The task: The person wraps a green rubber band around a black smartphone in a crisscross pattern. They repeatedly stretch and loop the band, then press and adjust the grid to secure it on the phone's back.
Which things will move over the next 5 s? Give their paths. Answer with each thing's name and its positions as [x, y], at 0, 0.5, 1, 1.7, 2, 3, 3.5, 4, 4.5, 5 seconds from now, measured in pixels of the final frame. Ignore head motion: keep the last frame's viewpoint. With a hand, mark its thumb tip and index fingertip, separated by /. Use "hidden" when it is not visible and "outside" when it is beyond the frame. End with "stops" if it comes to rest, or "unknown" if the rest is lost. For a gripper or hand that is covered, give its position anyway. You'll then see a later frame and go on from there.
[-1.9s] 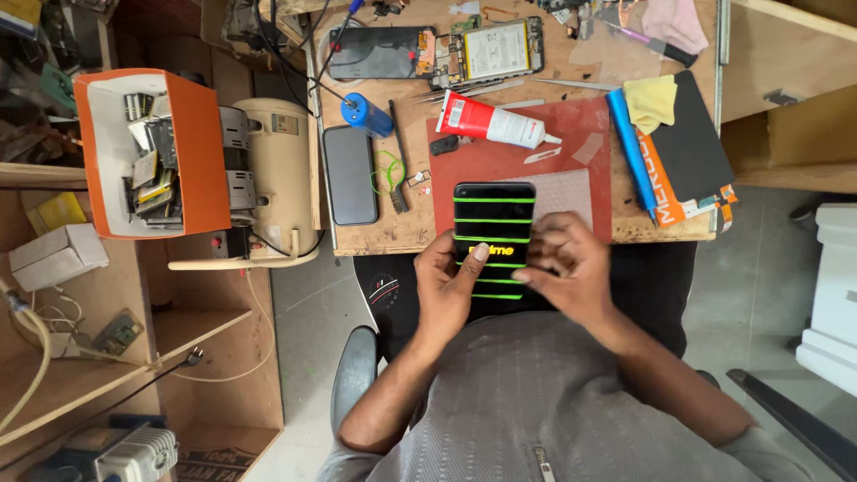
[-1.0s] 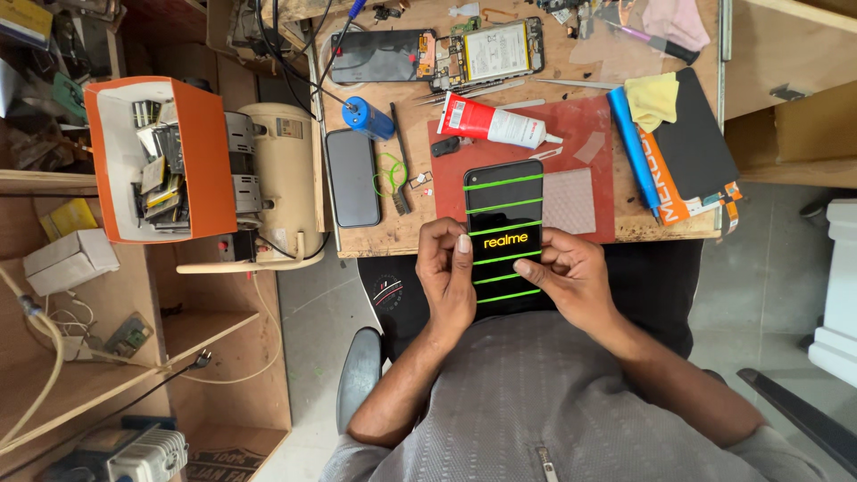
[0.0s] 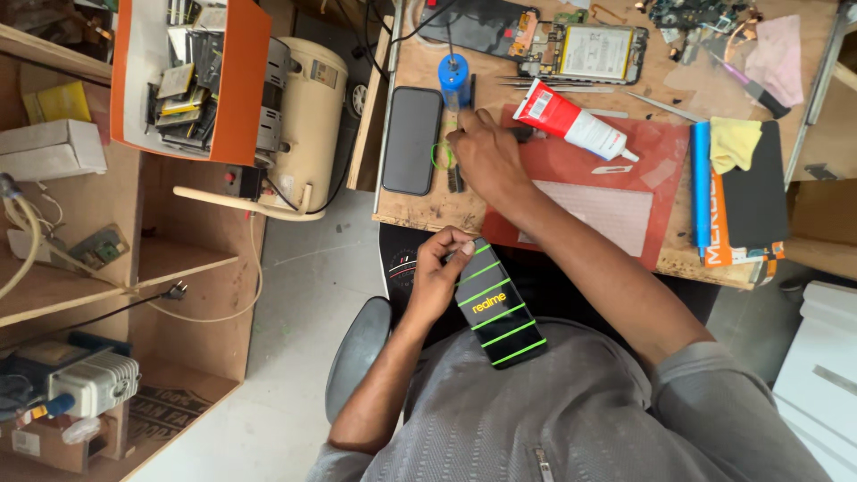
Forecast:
black realme smartphone: [495, 304] [496, 304] [505, 299] [409, 222] [424, 218] [532, 290] [545, 308] [536, 309] [512, 269] [530, 260]
green rubber band: [449, 151] [478, 145] [496, 245] [491, 273] [507, 275] [544, 289] [557, 304] [547, 309] [516, 260] [529, 244]
left hand: [473, 246]/[473, 249] [477, 243]/[474, 241] [482, 238]/[477, 218] [353, 170]/[357, 174] [369, 165]/[377, 170] [520, 240]/[519, 237] [564, 260]/[559, 256] [540, 251]/[540, 249] [477, 206]/[474, 210] [470, 223]/[465, 209]
right hand: [459, 148]/[455, 145] [490, 150]/[491, 145] [508, 249]/[506, 244] [551, 353]/[574, 328] [692, 370]/[659, 371] [531, 347]/[542, 252] [543, 304]/[567, 277] [567, 292]/[564, 279] [563, 319]/[571, 297] [570, 289]/[588, 263]

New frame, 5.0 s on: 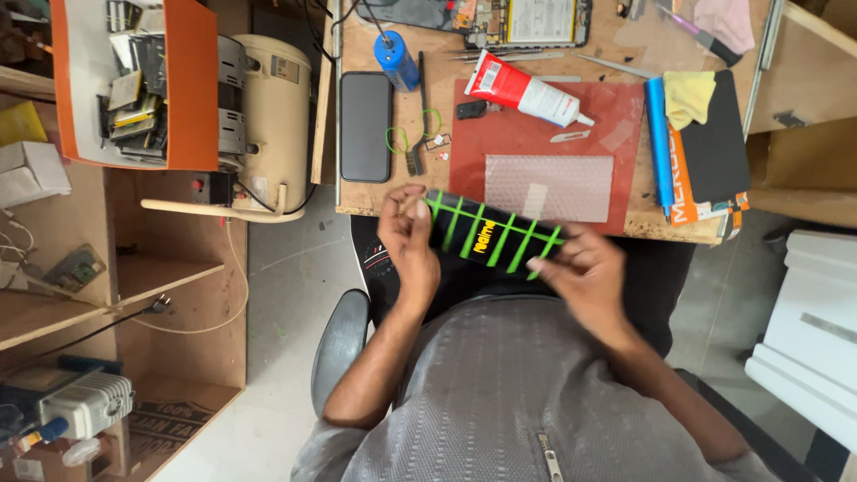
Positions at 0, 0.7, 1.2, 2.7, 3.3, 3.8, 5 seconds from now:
black realme smartphone: [490, 236] [473, 282] [457, 285] [442, 231] [500, 289] [512, 295] [477, 257]
green rubber band: [493, 221] [454, 286] [439, 294] hidden hidden hidden hidden
green rubber band: [396, 139] [396, 139] [395, 142] [520, 281] [527, 292] [531, 292] [494, 252]
left hand: [425, 205]/[419, 191] [464, 241]/[464, 225] [433, 226]/[433, 230] [371, 172]/[384, 166] [510, 241]/[513, 235] [523, 246]/[532, 241] [435, 207]/[446, 213]
right hand: [534, 260]/[549, 232] [507, 167]/[502, 168] [396, 136]/[398, 129] [650, 306]/[568, 267] [505, 306]/[515, 265] [519, 288]/[534, 256] [509, 286]/[498, 255]

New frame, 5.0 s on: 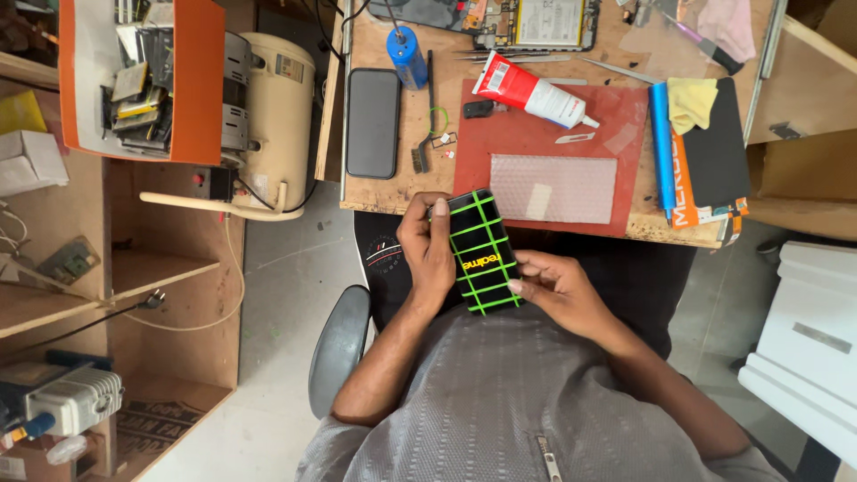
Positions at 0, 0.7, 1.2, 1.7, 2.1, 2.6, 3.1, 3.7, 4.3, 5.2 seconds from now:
black realme smartphone: [481, 253] [494, 269] [448, 244] [436, 229] [454, 233] [455, 236] [423, 226] [417, 224] [428, 219] [441, 223]
left hand: [442, 202]/[452, 208] [488, 259]/[476, 247] [399, 199]/[404, 204] [385, 184]/[392, 191] [407, 183]/[415, 190] [415, 190]/[423, 195] [360, 216]/[362, 209] [348, 207]/[354, 203] [357, 178]/[370, 181] [383, 176]/[393, 185]
right hand: [511, 283]/[501, 252] [511, 285]/[512, 279] [506, 291]/[503, 250] [500, 270]/[503, 252] [505, 273]/[507, 260] [509, 266]/[507, 264] [480, 237]/[485, 224] [494, 246]/[497, 236] [503, 253]/[512, 252] [498, 266]/[508, 245]

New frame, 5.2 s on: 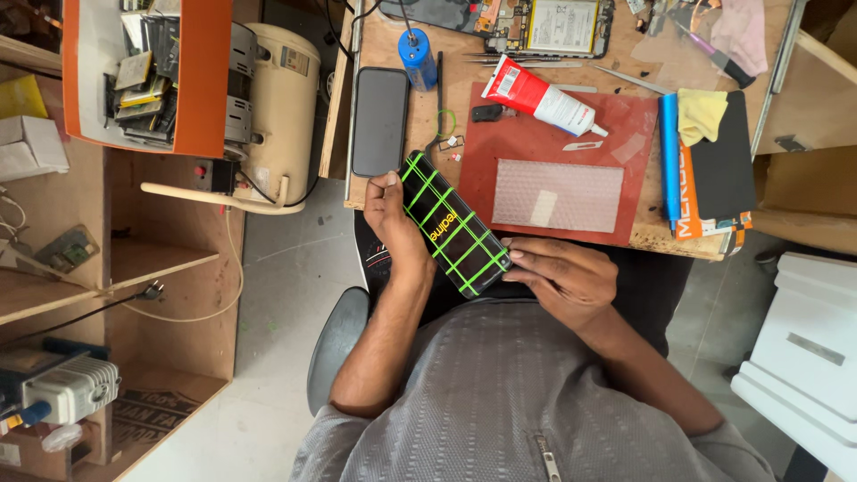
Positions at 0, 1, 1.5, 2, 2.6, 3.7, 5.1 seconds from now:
black realme smartphone: [449, 224] [434, 220] [498, 247] [532, 275] [532, 238] [541, 236] [546, 241]
left hand: [390, 173]/[400, 183] [357, 186]/[367, 186] [458, 249]/[473, 220] [505, 270]/[574, 281] [544, 284]/[536, 191] [555, 287]/[523, 199] [561, 289]/[530, 205]
right hand: [505, 271]/[517, 250] [510, 256]/[516, 236] [568, 242]/[583, 200] [575, 233]/[571, 198] [545, 241]/[556, 228] [603, 231]/[579, 243] [588, 228]/[588, 224]

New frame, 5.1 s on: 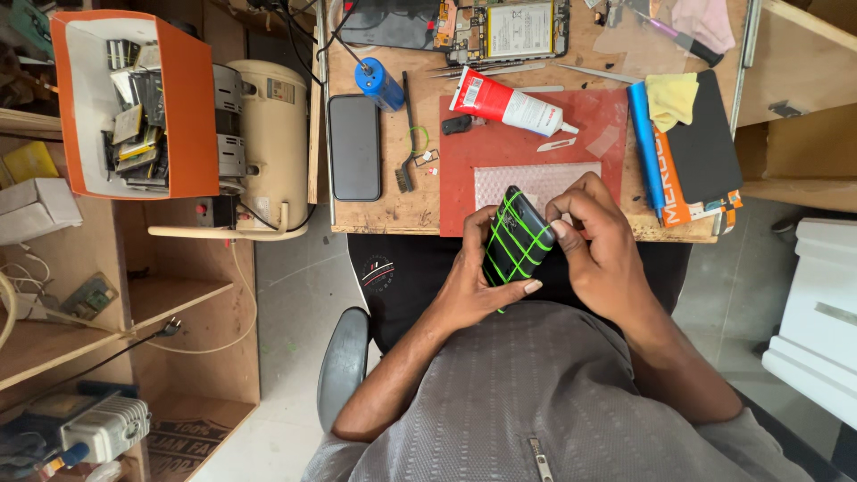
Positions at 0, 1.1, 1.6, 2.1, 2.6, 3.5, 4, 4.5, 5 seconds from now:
black realme smartphone: [516, 241] [506, 236] [511, 232] [490, 236] [450, 239] [426, 219] [458, 228] [452, 289] [444, 296]
green rubber band: [418, 139] [418, 139] [418, 139] [418, 139] [418, 139] [418, 139] [418, 139] [418, 139] [402, 150]
left hand: [537, 287]/[498, 207] [514, 267]/[487, 207] [516, 264]/[485, 207] [513, 266]/[483, 196] [402, 239]/[487, 192] [381, 226]/[437, 162] [415, 220]/[465, 180] [423, 229]/[432, 230] [413, 237]/[421, 235]
right hand: [552, 225]/[553, 220] [527, 218]/[533, 187] [520, 217]/[533, 205] [590, 204]/[594, 178] [543, 234]/[544, 230] [480, 291]/[488, 228] [500, 266]/[486, 226] [484, 229]/[485, 222] [419, 152]/[420, 148]

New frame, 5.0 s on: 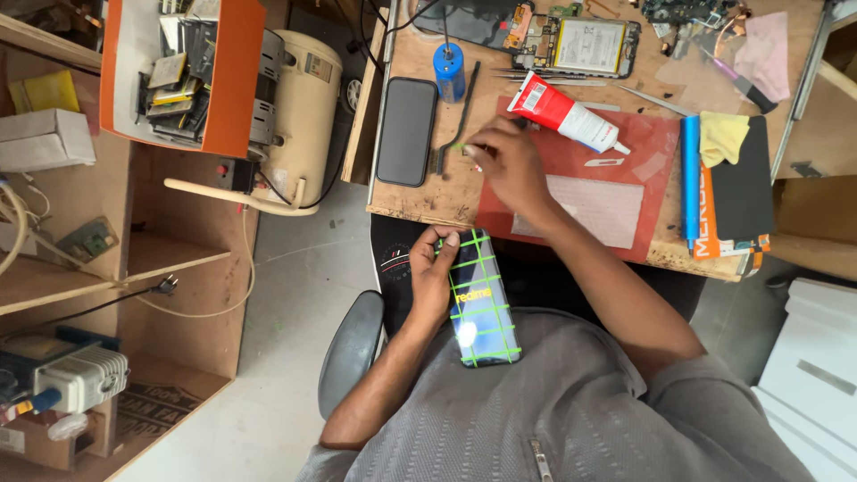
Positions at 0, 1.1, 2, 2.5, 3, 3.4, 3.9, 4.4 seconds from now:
black realme smartphone: [479, 297] [414, 301] [443, 201] [503, 212] [428, 175] [471, 195] [554, 263] [553, 301]
green rubber band: [461, 147] [687, 219] [520, 290] [508, 235] [516, 258] [566, 286] [585, 286] [583, 290]
left hand: [458, 234]/[466, 234] [452, 252]/[455, 246] [403, 153]/[404, 140] [454, 161]/[460, 153] [374, 128]/[387, 133] [410, 136]/[426, 134] [535, 204]/[532, 197] [581, 262]/[581, 249]

